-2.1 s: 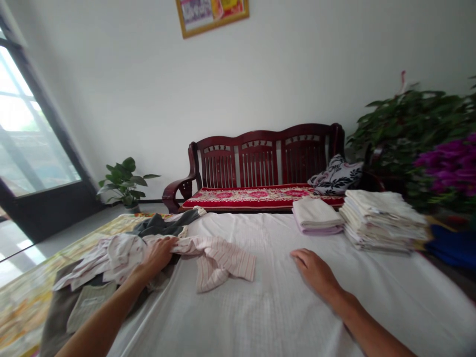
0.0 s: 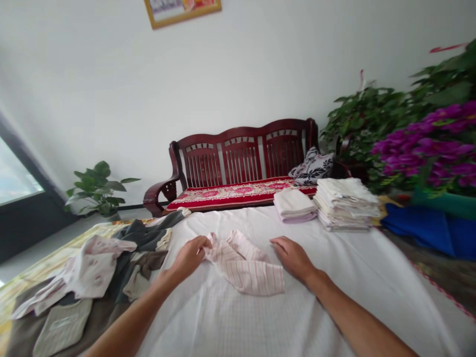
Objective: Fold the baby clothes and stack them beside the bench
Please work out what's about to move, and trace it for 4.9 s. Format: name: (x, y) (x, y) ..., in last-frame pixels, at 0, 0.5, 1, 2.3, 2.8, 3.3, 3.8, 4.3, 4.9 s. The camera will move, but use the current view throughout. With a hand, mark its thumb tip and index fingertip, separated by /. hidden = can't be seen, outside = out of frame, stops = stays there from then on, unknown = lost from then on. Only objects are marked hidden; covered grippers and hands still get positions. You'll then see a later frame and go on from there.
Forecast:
pink striped baby pants: (245, 268) (241, 267) (260, 258) (277, 257) (282, 259) (287, 272) (277, 264) (271, 263) (270, 264)
left hand: (201, 252)/(211, 250) (222, 254)/(226, 251) (232, 271)/(234, 269) (195, 235)/(198, 237) (217, 253)/(217, 257) (246, 275)/(241, 276) (209, 229)/(207, 225) (190, 237)/(196, 234) (199, 240)/(201, 239)
right hand: (275, 245)/(268, 243) (259, 272)/(250, 248) (299, 216)/(291, 220) (316, 226)/(305, 226) (327, 227)/(317, 221) (330, 224)/(323, 222) (332, 230)/(332, 230) (317, 236)/(307, 224) (317, 231)/(312, 222)

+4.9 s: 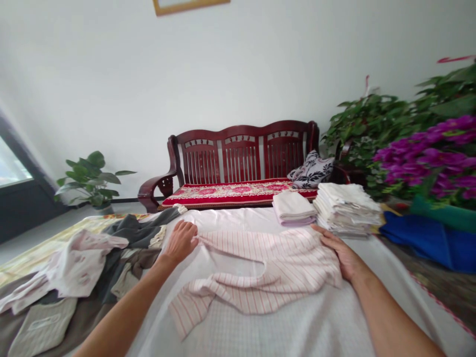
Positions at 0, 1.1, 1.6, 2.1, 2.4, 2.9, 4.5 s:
pink striped baby pants: (268, 268) (263, 273) (265, 264) (265, 266) (265, 266) (266, 270) (253, 273)
left hand: (195, 239)/(197, 238) (175, 245)/(175, 242) unknown
right hand: (317, 237)/(313, 227) (311, 265)/(303, 262) (314, 241)/(308, 229) (314, 242)/(308, 230) (315, 235)/(312, 229) (322, 253)/(315, 239) (309, 231)/(311, 228)

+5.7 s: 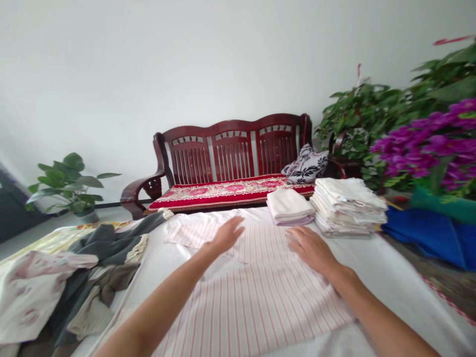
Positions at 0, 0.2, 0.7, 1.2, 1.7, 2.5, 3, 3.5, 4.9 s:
pink striped baby pants: (253, 278) (253, 278) (253, 278) (253, 278) (253, 278) (253, 278) (243, 289) stops
left hand: (241, 229)/(242, 220) (264, 250)/(263, 231) (189, 231)/(187, 222) (222, 236)/(223, 224) (210, 250)/(214, 243) (212, 294)/(208, 289) (151, 316)/(142, 322) (140, 326)/(127, 335) outside/(161, 345)
right hand: (293, 240)/(289, 234) (287, 250)/(282, 237) (286, 250)/(282, 236) (289, 247)/(286, 233) (297, 243)/(292, 234) (268, 291)/(256, 271) (271, 299)/(266, 287) (280, 327)/(286, 337) (305, 296)/(296, 267)

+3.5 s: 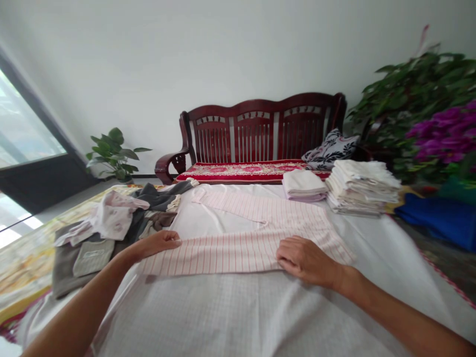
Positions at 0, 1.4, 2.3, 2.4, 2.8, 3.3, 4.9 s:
left hand: (183, 244)/(174, 249) (188, 283)/(197, 256) (277, 239)/(276, 222) (275, 240)/(274, 222) (225, 250)/(229, 232) (198, 216)/(196, 206) (200, 196)/(201, 195)
right hand: (281, 259)/(285, 265) (305, 249)/(301, 230) (302, 225)/(302, 213) (305, 224)/(307, 213) (309, 224)/(310, 213) (310, 225)/(310, 215) (321, 211)/(318, 209)

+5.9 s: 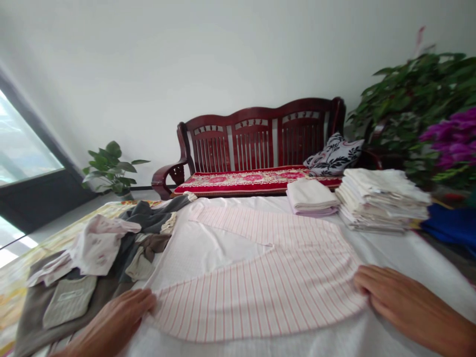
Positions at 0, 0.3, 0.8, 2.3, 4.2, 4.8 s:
pink striped baby pants: (260, 251) (257, 240) (268, 228) (264, 228) (257, 241) (257, 241)

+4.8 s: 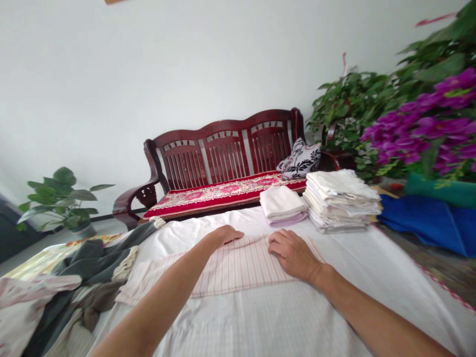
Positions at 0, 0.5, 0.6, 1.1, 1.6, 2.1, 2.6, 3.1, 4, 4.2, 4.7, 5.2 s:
pink striped baby pants: (231, 266) (230, 265) (231, 265) (222, 268) (217, 267) (220, 266) (220, 267) (219, 264) (222, 263) stops
left hand: (245, 236)/(232, 239) (243, 235)/(242, 238) (241, 234)/(241, 235) (253, 242)/(257, 232) (259, 247)/(261, 237) (309, 248)/(304, 237) (290, 230)/(299, 226) (283, 219)/(297, 212) (300, 256)/(315, 253) (310, 266)/(315, 262) (321, 263)/(322, 267) (305, 238)/(302, 234)
right hand: (274, 249)/(272, 255) (274, 252)/(261, 250) (274, 254)/(260, 251) (276, 253)/(261, 252) (317, 232)/(305, 228) (313, 240)/(302, 231) (306, 241)/(300, 232) (307, 237)/(306, 234) (306, 236)/(304, 234) (308, 235)/(304, 232) stops

